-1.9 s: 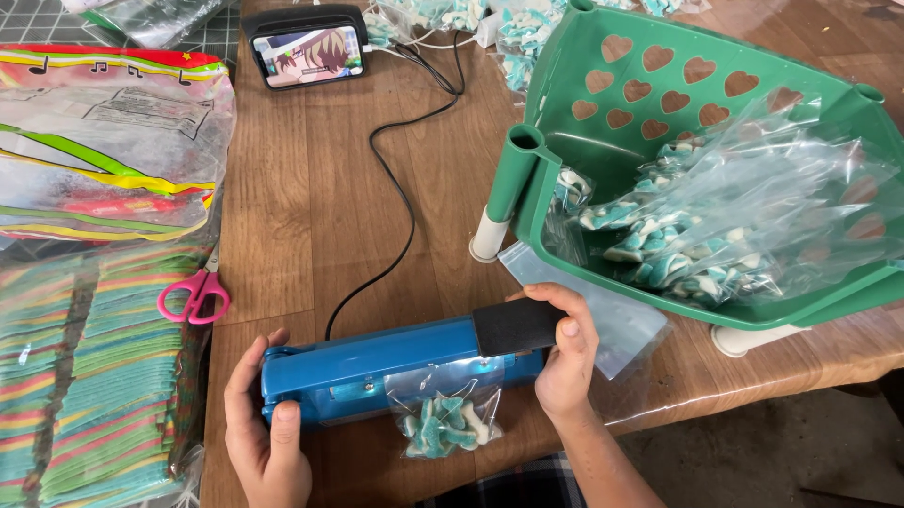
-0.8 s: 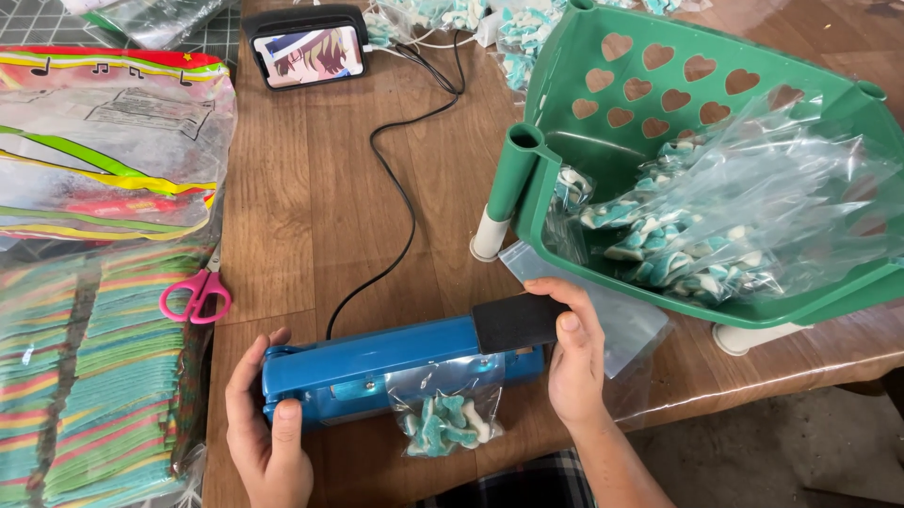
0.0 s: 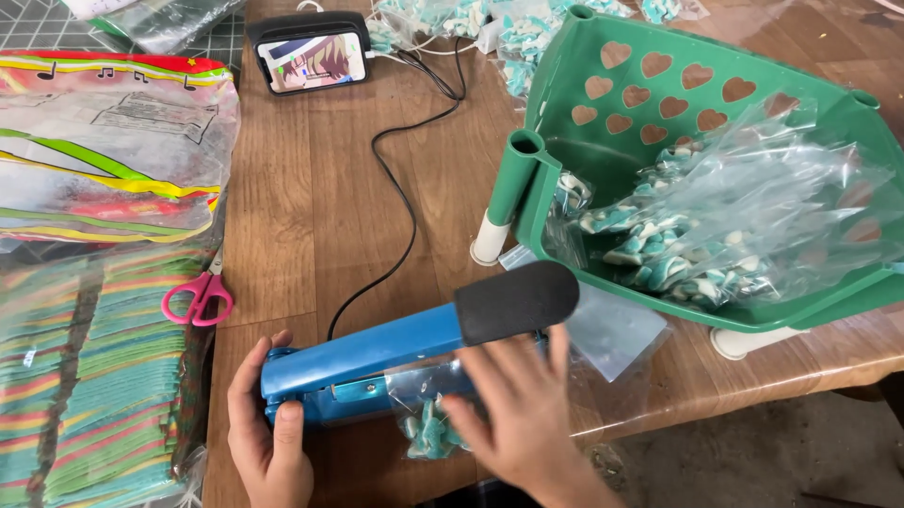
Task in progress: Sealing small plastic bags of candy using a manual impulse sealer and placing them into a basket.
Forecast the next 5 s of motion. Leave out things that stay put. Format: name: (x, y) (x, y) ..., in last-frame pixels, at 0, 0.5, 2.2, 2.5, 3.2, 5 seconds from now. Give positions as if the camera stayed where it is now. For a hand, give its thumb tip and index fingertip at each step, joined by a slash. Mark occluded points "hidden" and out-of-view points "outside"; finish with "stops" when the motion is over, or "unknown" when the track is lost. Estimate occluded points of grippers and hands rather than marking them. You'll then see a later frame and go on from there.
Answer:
small clear bag of teal and white candy: (431, 416) (420, 418) hidden (475, 476) hidden hidden
small clear bag of teal and white candy: hidden hidden hidden hidden (737, 170) (529, 453)
right hand: (444, 396)/(449, 353) (394, 417)/(407, 368) outside/(451, 462) outside/(594, 492) (780, 112)/(792, 109) (626, 452)/(567, 402)

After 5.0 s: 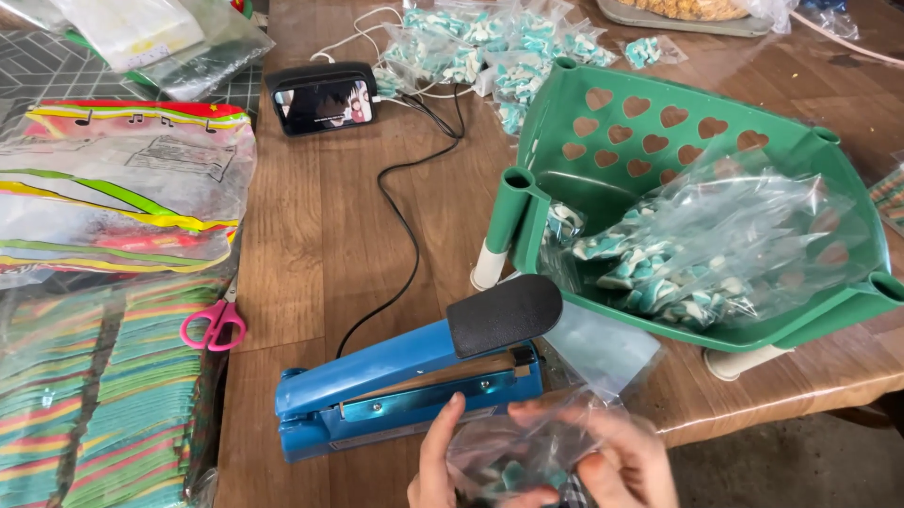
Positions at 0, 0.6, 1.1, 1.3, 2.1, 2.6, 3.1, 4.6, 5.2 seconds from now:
small clear bag of teal and white candy: (520, 459) (498, 462) (533, 466) (529, 468) (520, 481) (512, 473) (516, 468) (422, 440) (432, 429)
left hand: (567, 474)/(459, 396) (504, 492)/(448, 412) (515, 484)/(485, 422) (529, 493)/(483, 417) (489, 471)/(508, 458) (463, 468)/(497, 450) (468, 483)/(483, 459) (402, 452)/(383, 418) (412, 376)/(428, 384)
right hand: (602, 449)/(552, 409) (595, 452)/(577, 388) (595, 496)/(612, 506) (591, 498)/outside (580, 449)/(542, 426) (588, 455)/(536, 457) (581, 449)/(548, 453) (441, 419)/(447, 419) (437, 381)/(417, 382)

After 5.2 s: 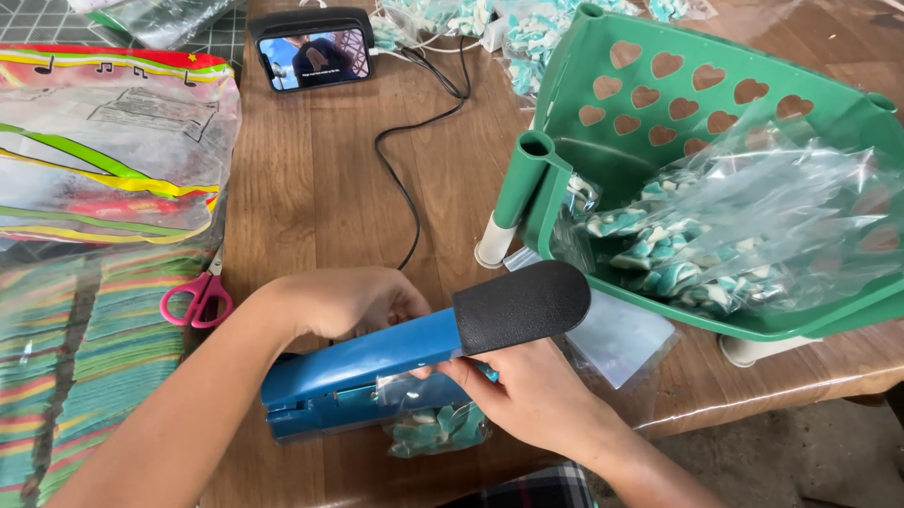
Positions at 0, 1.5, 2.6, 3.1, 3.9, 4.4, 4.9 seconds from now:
small clear bag of teal and white candy: (438, 416) (444, 404) (442, 409) (439, 414) (455, 426) stops
left hand: (417, 359)/(434, 368) (377, 316)/(411, 353) (397, 363)/(413, 346) (385, 327)/(402, 349) (488, 374)/(479, 321) (486, 368)/(475, 321) (477, 391)/(468, 308)
right hand: (444, 366)/(422, 366) (493, 343)/(500, 347) (499, 334)/(514, 359) (565, 302)/(542, 294) (566, 321)/(528, 304) stops

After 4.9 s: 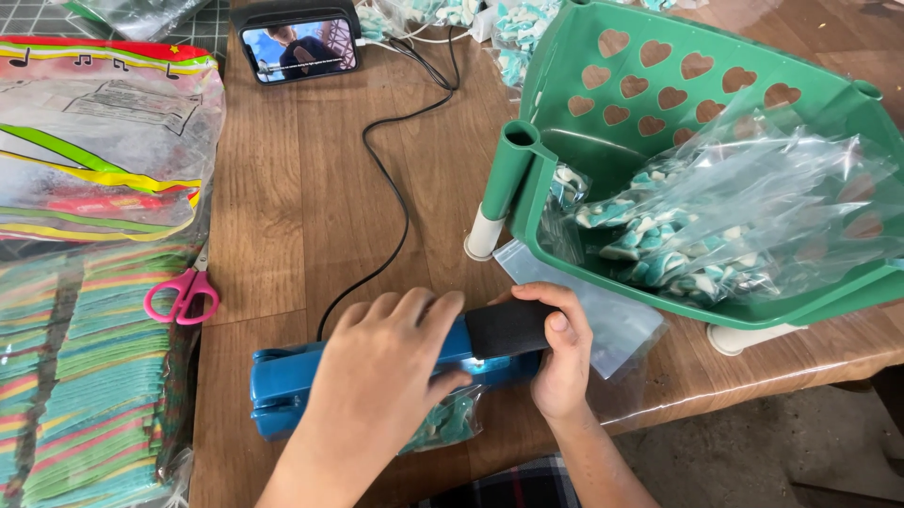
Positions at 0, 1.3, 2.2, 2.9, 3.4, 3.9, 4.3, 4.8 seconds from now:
small clear bag of teal and white candy: (446, 422) (446, 422) (446, 422) (446, 422) (446, 422) (409, 408) (404, 417) (425, 408)
left hand: (462, 384)/(452, 301) (291, 394)/(297, 337) (291, 393)/(298, 338) (288, 394)/(295, 335) (286, 388)/(293, 333) stops
right hand: (555, 313)/(514, 296) (564, 314)/(516, 298) (564, 315)/(517, 296) (566, 307)/(529, 278) (574, 331)/(560, 264) (335, 443)/(379, 371) (381, 418)/(406, 364) (499, 357)/(505, 332)

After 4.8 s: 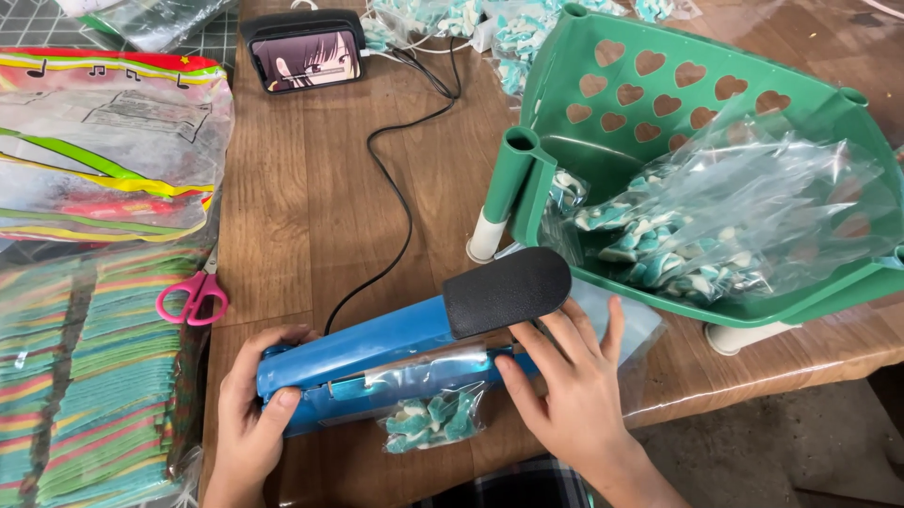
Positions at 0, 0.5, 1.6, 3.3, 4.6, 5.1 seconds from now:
small clear bag of teal and white candy: hidden hidden hidden (547, 464) (526, 467) (457, 405)
left hand: (293, 385)/(299, 333) (294, 385)/(300, 331) (449, 476)/(418, 495) (535, 447)/(480, 368) (472, 475)/(467, 446) (409, 440)/(423, 426)
right hand: (503, 357)/(508, 333) (482, 336)/(476, 309) unknown

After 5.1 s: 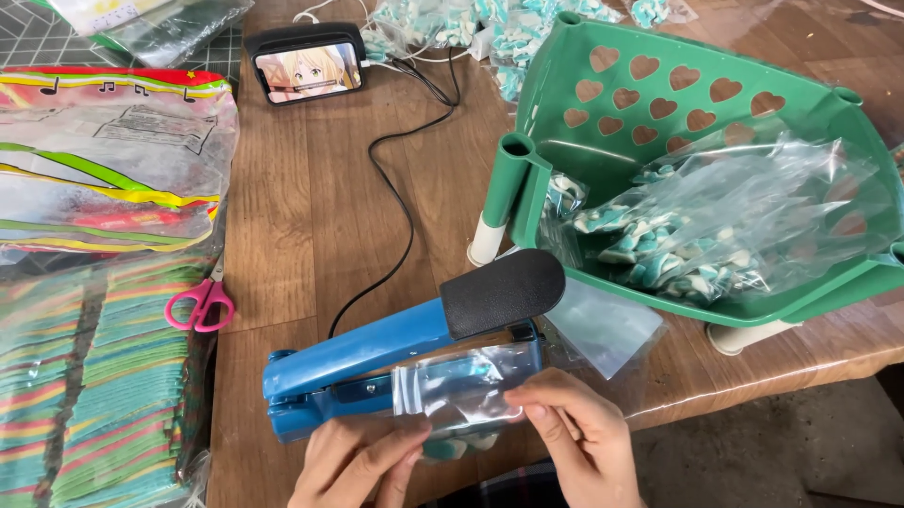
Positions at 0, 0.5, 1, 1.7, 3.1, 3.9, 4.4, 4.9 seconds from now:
small clear bag of teal and white candy: (459, 405) (433, 411) (422, 408) (431, 411) (431, 405) (432, 408) (436, 419) (436, 419)
left hand: (413, 440)/(425, 426) (388, 423)/(400, 424) (392, 416)/(388, 391) (408, 361)/(420, 362) (389, 368)/(409, 340) (380, 328)/(406, 337) (382, 317)/(413, 327) (481, 364)/(454, 329)
right hand: (532, 402)/(505, 398) (485, 409)/(474, 396) (434, 400)/(441, 398) (440, 359)/(437, 353) (487, 323)/(510, 352) (558, 305)/(514, 272) (552, 312)/(512, 300) (556, 314)/(514, 299)

